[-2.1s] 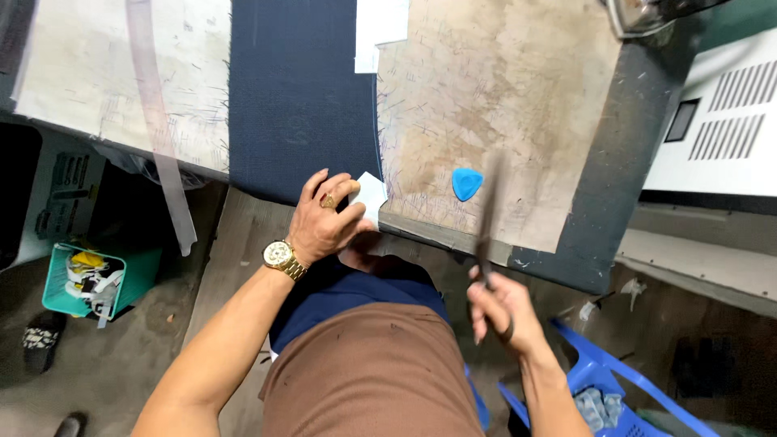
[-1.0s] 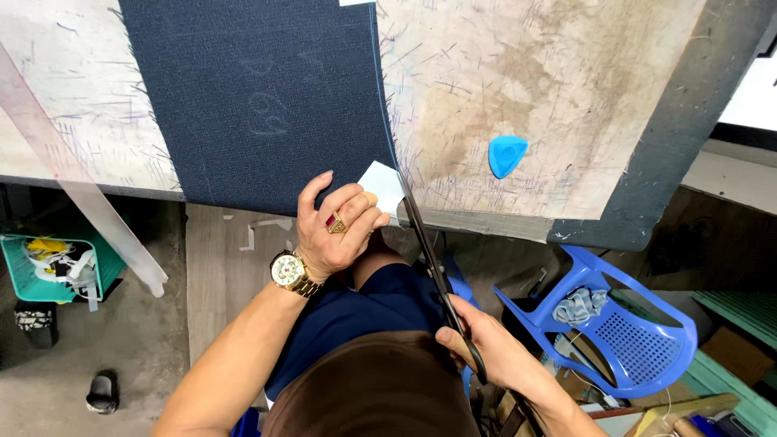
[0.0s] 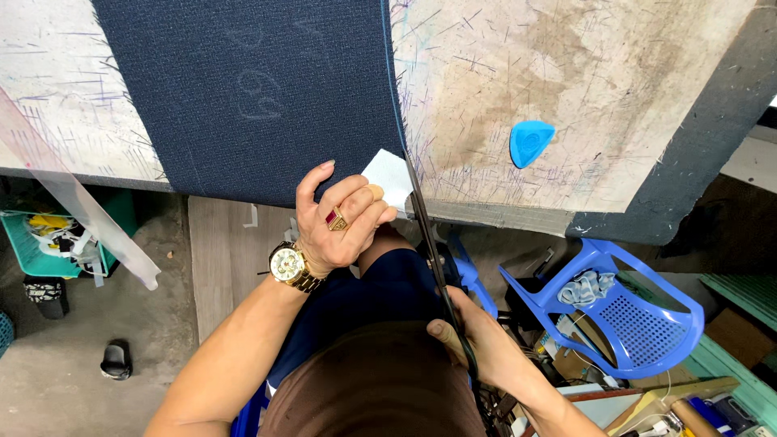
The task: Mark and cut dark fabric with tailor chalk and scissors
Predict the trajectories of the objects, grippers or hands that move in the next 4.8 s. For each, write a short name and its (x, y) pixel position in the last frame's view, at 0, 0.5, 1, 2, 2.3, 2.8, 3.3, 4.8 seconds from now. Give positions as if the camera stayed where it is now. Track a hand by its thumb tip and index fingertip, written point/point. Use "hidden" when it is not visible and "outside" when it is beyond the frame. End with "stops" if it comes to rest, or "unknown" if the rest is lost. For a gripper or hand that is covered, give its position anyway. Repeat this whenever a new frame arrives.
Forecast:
large metal tailor scissors: (431, 249) (431, 258) (423, 232) (412, 211) (410, 213) (410, 215) (399, 181) (395, 156)
dark navy fabric panel: (261, 103) (258, 97) (258, 95) (250, 73) (246, 68) (241, 53) (241, 46) (240, 35)
left hand: (392, 209)/(383, 205) (390, 208)/(381, 204) (389, 210)/(383, 208) (382, 215)/(374, 212) (379, 214)/(372, 209) (361, 209)/(357, 216) (350, 209)/(348, 214) (354, 214)/(350, 217)
right hand: (430, 321)/(427, 304) (428, 322)/(427, 307) (413, 301)/(410, 285) (390, 278)/(397, 261) (385, 279)/(395, 256) (389, 286)/(392, 263) (366, 248)/(375, 222) (359, 229)/(369, 222)

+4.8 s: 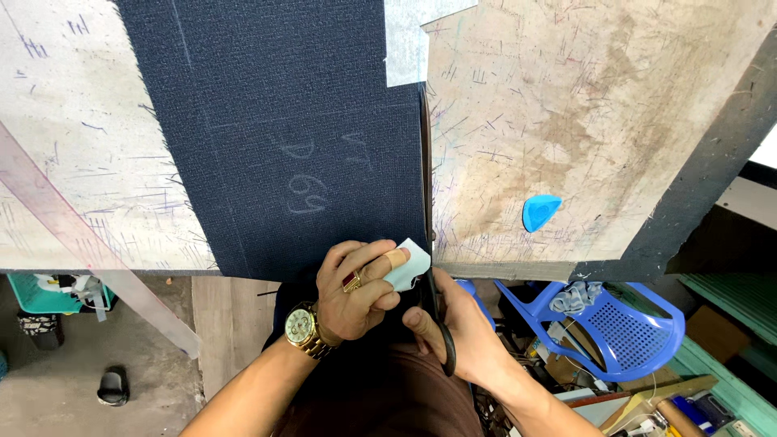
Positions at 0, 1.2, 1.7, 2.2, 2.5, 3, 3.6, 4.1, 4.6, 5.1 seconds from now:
large metal tailor scissors: (429, 237) (429, 227) (423, 199) (420, 195) (423, 195) (426, 199) (567, 242) (677, 200) (537, 222) (455, 249)
dark navy fabric panel: (291, 140) (292, 138) (294, 136) (293, 137) (291, 132) (285, 130) (278, 81) stops
thin fabric offcut strip: hidden hidden (437, 191) (437, 191) (437, 191) (437, 191) (437, 191) (323, 363) hidden hidden
left hand: (395, 294)/(387, 290) (386, 286)/(380, 295) (386, 288)/(381, 296) (385, 298)/(381, 298) (386, 299)/(378, 295) (392, 298)/(386, 286) (438, 166)/(419, 135) (288, 349)/(285, 355) (415, 230)/(400, 199) (423, 204)/(401, 214)
right hand: (406, 315)/(402, 291) (404, 310)/(401, 285) (391, 281)/(403, 275) (388, 279)/(402, 278) (394, 280)/(408, 280) (410, 280)/(405, 280) (529, 280)/(520, 273) (617, 230)/(621, 230) (511, 262)/(504, 254) (440, 311)/(425, 277)

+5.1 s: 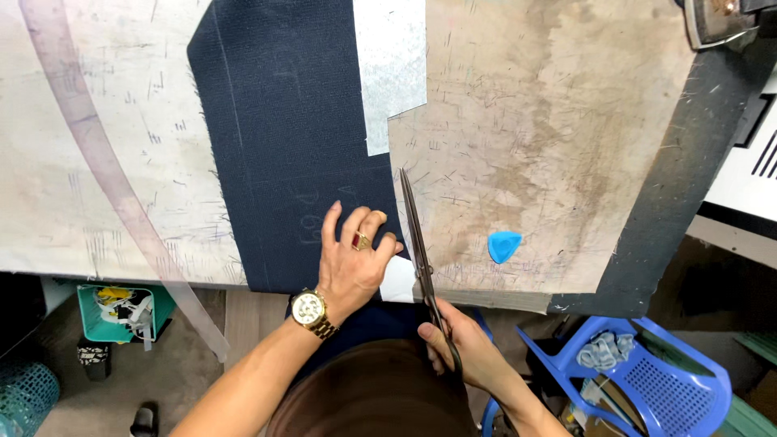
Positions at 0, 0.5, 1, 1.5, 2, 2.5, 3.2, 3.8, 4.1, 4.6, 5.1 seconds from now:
large metal tailor scissors: (424, 269) (411, 259) (402, 250) (401, 252) (508, 237) (640, 193) (648, 199) stops
dark navy fabric panel: (297, 146) (297, 146) (297, 146) (297, 146) (297, 146) (297, 146) (297, 146) (297, 146) (297, 146) (323, 140) (336, 217)
blue triangular tailor chalk: (503, 246) (503, 246) (503, 246) (503, 246) (503, 246) (503, 246) (547, 195) (566, 176) (568, 182) stops
left hand: (402, 236)/(383, 243) (388, 250)/(380, 245) (390, 246)/(382, 246) (391, 247)/(381, 246) (409, 242)/(403, 210) (433, 210)/(430, 172) (307, 290)/(282, 278) (326, 283)/(306, 269) (293, 292)/(266, 295) (300, 238)/(244, 221) (319, 392)/(284, 407)
right hand: (419, 325)/(411, 299) (405, 319)/(399, 296) (389, 310)/(387, 295) (384, 311)/(388, 305) (483, 281)/(476, 281) (591, 238)/(615, 230) (531, 215)/(545, 206) (553, 195)/(565, 185) (549, 197)/(563, 187) (475, 205)/(482, 187) (423, 71)/(462, 47)

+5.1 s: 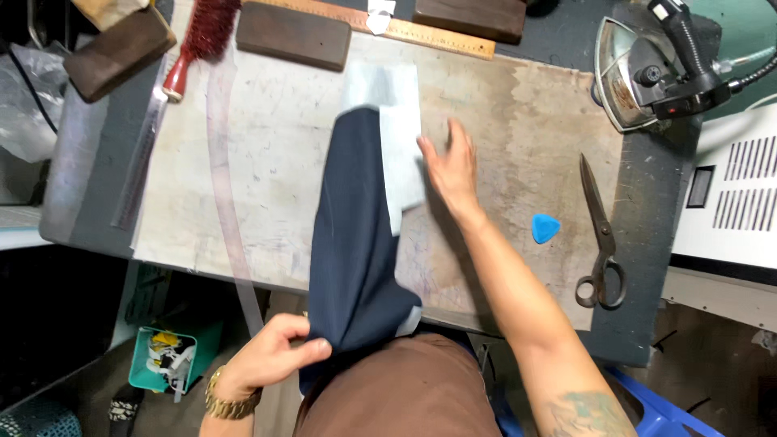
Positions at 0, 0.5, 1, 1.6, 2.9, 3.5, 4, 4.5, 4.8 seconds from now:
dark navy fabric panel: (359, 231) (357, 48) (398, 189) (375, 214) (375, 204) stops
translucent curved ruler: (221, 182) (221, 182) (221, 182) (221, 182) (209, 177) (400, 198) (389, 219) (413, 209) (412, 208)
left hand: (332, 343)/(305, 354) (253, 119)/(235, 138) (299, 144)/(320, 123) (320, 248)/(330, 229) (197, 102)/(184, 93) (383, 156)/(387, 134) (415, 300)/(403, 266) (428, 227)/(423, 194) (430, 214)/(426, 182)
right hand: (422, 140)/(447, 128) outside (551, 328)/(534, 296) (494, 396)/(496, 393) (307, 274)/(310, 275) (424, 265)/(426, 261) (438, 291)/(433, 297) (521, 237)/(532, 228) (533, 233)/(557, 220)

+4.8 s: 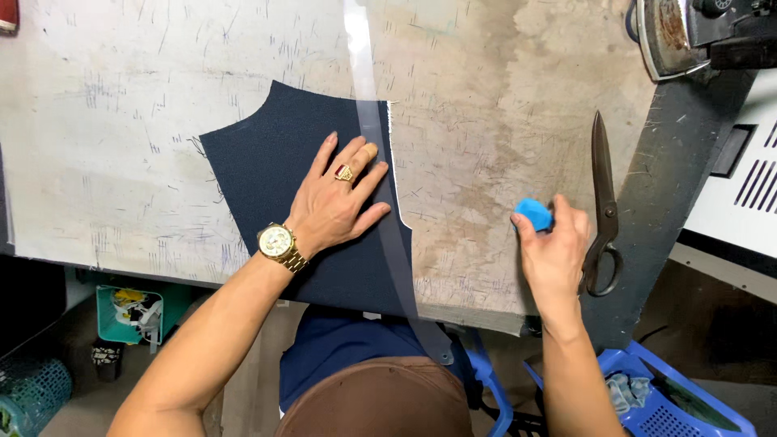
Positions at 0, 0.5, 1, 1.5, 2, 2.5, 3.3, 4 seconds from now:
blue triangular tailor chalk: (532, 215) (439, 296) (419, 298) (420, 296) (420, 296) (428, 292) (411, 113) (388, 92)
left hand: (391, 202)/(386, 160) (389, 188)/(382, 142) (391, 187)/(383, 139) (391, 186)/(382, 138) (392, 186)/(382, 138) (389, 187)/(380, 140) stops
right hand: (519, 218)/(550, 201) (423, 284)/(427, 285) (402, 292)/(409, 290) (403, 290)/(410, 287) (402, 291)/(408, 286) (416, 284)/(411, 281) (413, 118)/(413, 108) (390, 98)/(392, 87)

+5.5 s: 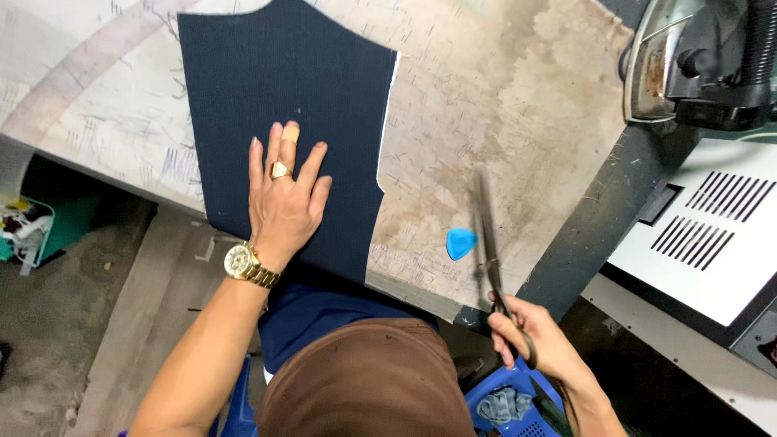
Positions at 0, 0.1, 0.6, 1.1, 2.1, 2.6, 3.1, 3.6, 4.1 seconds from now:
large metal tailor scissors: (492, 267) (461, 278) (442, 259) (444, 264) (430, 265) (410, 270) (389, 270) (392, 280) (380, 260)
left hand: (323, 175)/(321, 145) (327, 175)/(324, 147) (325, 171)/(323, 146) (327, 173)/(324, 147) (327, 174)/(324, 147) (327, 172)/(326, 145) (327, 173)/(325, 145) (377, 211)/(366, 191) (371, 198)/(365, 199)
right hand: (488, 318)/(477, 312) (471, 328)/(476, 333) (461, 310)/(469, 315) (465, 313)/(472, 320) (440, 318)/(447, 313) (409, 326)/(417, 328) (377, 323)/(385, 326) (389, 342)/(381, 331) (369, 325)/(364, 312)

